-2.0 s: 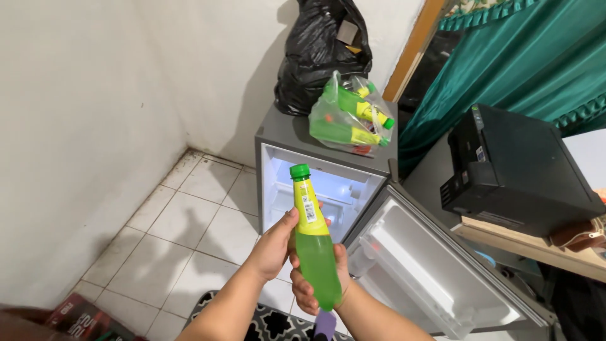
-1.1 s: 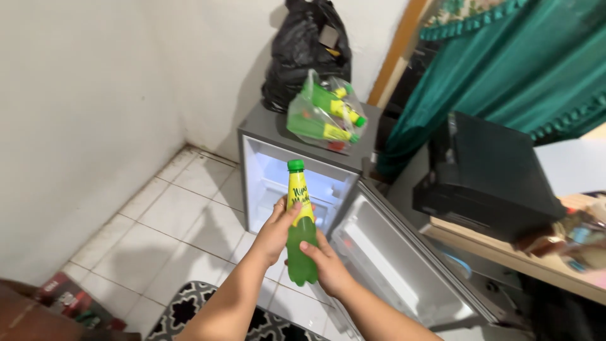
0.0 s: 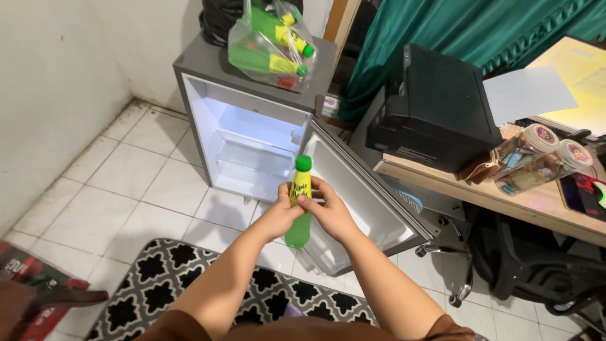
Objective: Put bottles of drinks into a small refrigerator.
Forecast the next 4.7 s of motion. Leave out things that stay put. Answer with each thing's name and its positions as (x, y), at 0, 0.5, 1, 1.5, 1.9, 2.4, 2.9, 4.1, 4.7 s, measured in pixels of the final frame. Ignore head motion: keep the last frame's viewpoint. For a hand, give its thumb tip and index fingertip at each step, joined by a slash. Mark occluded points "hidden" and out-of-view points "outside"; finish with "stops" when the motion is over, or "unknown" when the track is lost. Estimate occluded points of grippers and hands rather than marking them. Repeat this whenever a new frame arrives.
green soda bottle with yellow label: (299, 203) (275, 238) (287, 248) (312, 244) (319, 230) (309, 225) (312, 225) (316, 232) (316, 232)
left hand: (305, 203)/(295, 183) (279, 246)/(278, 218) (286, 259)/(289, 236) (312, 250)/(311, 233) (320, 238)/(318, 223) (308, 231)/(308, 219) (305, 228)/(307, 218) (301, 219)/(300, 205) (323, 183)/(317, 157)
right hand: (299, 198)/(305, 177) (270, 236)/(283, 218) (281, 254)/(293, 240) (308, 248)/(317, 236) (317, 234)/(326, 224) (307, 228)/(318, 219) (307, 227)/(318, 217) (303, 229)/(321, 214) (347, 190)/(367, 165)

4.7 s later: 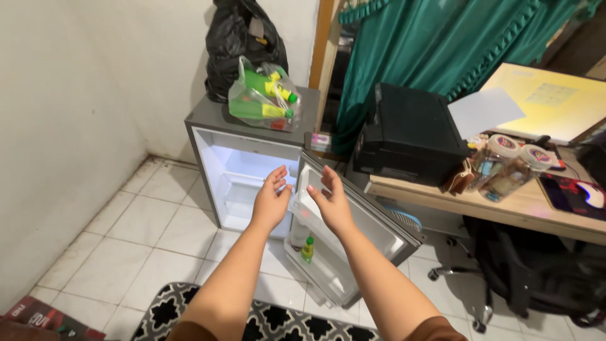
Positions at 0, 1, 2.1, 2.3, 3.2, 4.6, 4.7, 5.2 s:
green soda bottle with yellow label: (267, 87) (267, 87) (262, 99) (262, 104) (254, 87) (252, 94) stops
left hand: (289, 186)/(283, 166) (252, 140)/(246, 125) (255, 92)/(262, 79) (252, 97)/(264, 84) (253, 79)/(251, 60) (235, 71)/(235, 74) (233, 72)/(232, 71) (236, 79)/(233, 73)
right hand: (309, 188)/(326, 167) (274, 130)/(287, 116) (285, 95)/(286, 80) (285, 101)/(281, 91) (267, 99)/(285, 83) (245, 91)/(254, 86) (248, 91)/(253, 90) (256, 83)/(247, 90)

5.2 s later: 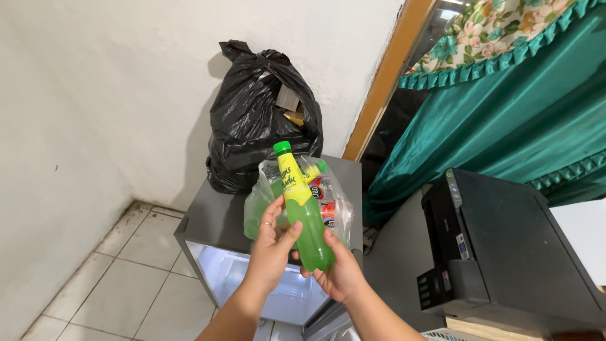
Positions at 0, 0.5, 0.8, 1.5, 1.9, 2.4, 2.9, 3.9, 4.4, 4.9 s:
green soda bottle with yellow label: (302, 208) (279, 219) (257, 232) (268, 264) (293, 275) (299, 273) (296, 279) (280, 286) (302, 274) (301, 277)
left hand: (298, 223)/(286, 198) (282, 242)/(267, 209) (258, 260)/(252, 223) (267, 293)/(259, 253) (280, 296)/(281, 275) (275, 290)/(282, 267) (270, 289)/(289, 275) (268, 299)/(294, 293) (285, 295)/(284, 274) (288, 296)/(291, 275)
right hand: (328, 229)/(307, 227) (304, 243)/(279, 246) (282, 258)/(257, 259) (292, 299)/(267, 290) (308, 316)/(302, 293) (306, 329)/(313, 295) (292, 336)/(312, 293) (288, 329)/(297, 293) (295, 311)/(300, 278) (310, 306)/(297, 287)

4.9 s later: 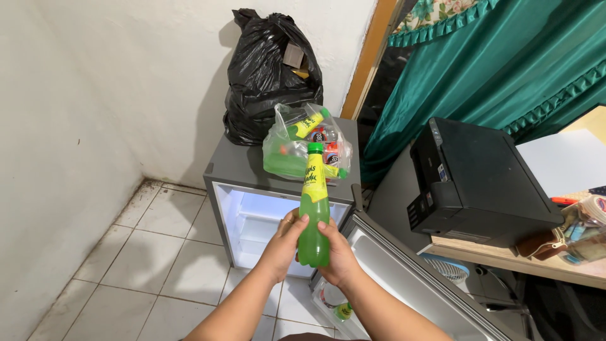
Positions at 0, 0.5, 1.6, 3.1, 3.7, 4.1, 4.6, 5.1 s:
green soda bottle with yellow label: (314, 206) (311, 202) (312, 204) (320, 213) (312, 217) (311, 216) stops
left hand: (304, 218)/(305, 209) (305, 218)/(297, 201) (320, 247)/(295, 202) (313, 234)/(302, 221) (318, 261)/(307, 226) (319, 261)/(303, 227) (319, 259)/(305, 227) (314, 258)/(305, 230)
right hand: (323, 223)/(310, 216) (328, 214)/(310, 212) (316, 211)/(314, 194) (330, 209)/(314, 200) (324, 208)/(308, 209) (324, 207)/(305, 206) (324, 206)/(306, 205) (316, 212)/(309, 200)

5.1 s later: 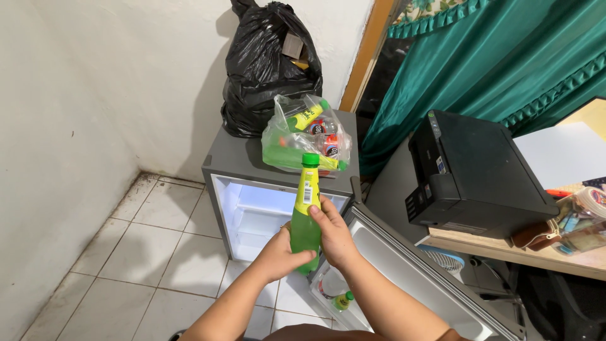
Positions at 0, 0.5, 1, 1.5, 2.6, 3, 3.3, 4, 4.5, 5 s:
green soda bottle with yellow label: (306, 214) (305, 216) (303, 216) (302, 217) (300, 216) (300, 219) stops
left hand: (313, 254)/(303, 226) (309, 255)/(308, 228) (308, 255)/(307, 228) (308, 255)/(302, 228) (311, 253)/(297, 228) (316, 257)/(296, 229) (315, 256)/(295, 230) (312, 262)/(293, 235) (307, 265)/(292, 232) (307, 261)/(295, 229)
right hand: (314, 207)/(308, 196) (311, 210)/(308, 197) (309, 209)/(305, 197) (308, 209)/(303, 199) (315, 204)/(300, 195) (315, 204)/(298, 197) (316, 205)/(300, 197) (293, 226)/(303, 204) (297, 225)/(303, 206) (300, 223)/(299, 208)

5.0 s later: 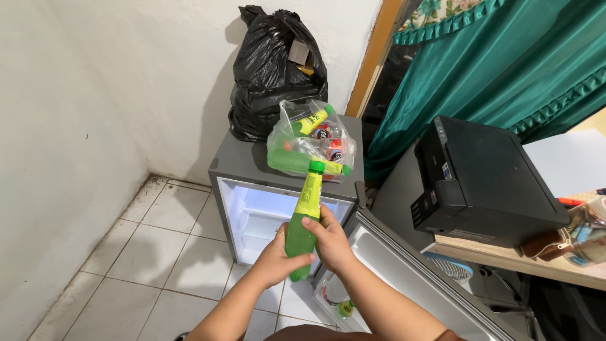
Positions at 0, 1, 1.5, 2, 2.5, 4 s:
green soda bottle with yellow label: (304, 221) (305, 222) (309, 227) (312, 232) (315, 239) outside
left hand: (313, 258)/(301, 227) (311, 251)/(298, 227) (301, 248)/(304, 235) (305, 251)/(308, 241) (308, 256)/(314, 247) outside
right hand: (306, 220)/(305, 206) (317, 211)/(305, 202) (324, 212)/(310, 203) (326, 216)/(311, 208) (328, 222)/(314, 216) outside

